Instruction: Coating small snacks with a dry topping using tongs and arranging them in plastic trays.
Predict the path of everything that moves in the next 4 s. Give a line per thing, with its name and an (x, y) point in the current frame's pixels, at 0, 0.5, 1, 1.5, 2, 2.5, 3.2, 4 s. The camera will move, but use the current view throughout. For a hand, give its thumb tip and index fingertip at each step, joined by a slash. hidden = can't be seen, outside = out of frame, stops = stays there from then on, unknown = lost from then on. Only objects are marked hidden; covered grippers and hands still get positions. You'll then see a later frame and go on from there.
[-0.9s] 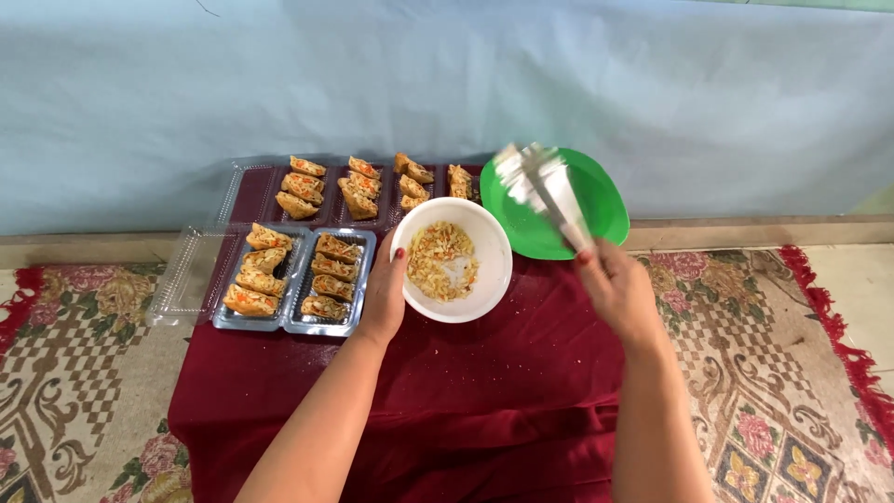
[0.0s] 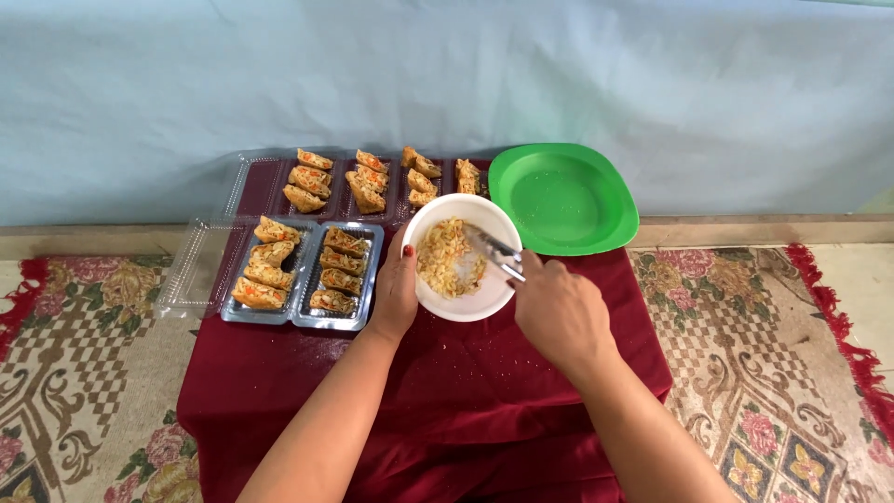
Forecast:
metal tongs: (499, 253) (492, 261) (490, 250) (470, 264) (468, 291) (472, 284) (502, 252) (497, 254)
right hand: (527, 288)/(530, 259) (517, 278)/(508, 260) (513, 280)/(511, 248) (501, 286)/(489, 259) (499, 313)/(494, 285) (501, 313)/(499, 279) (531, 284)/(534, 246) (519, 287)/(518, 253)

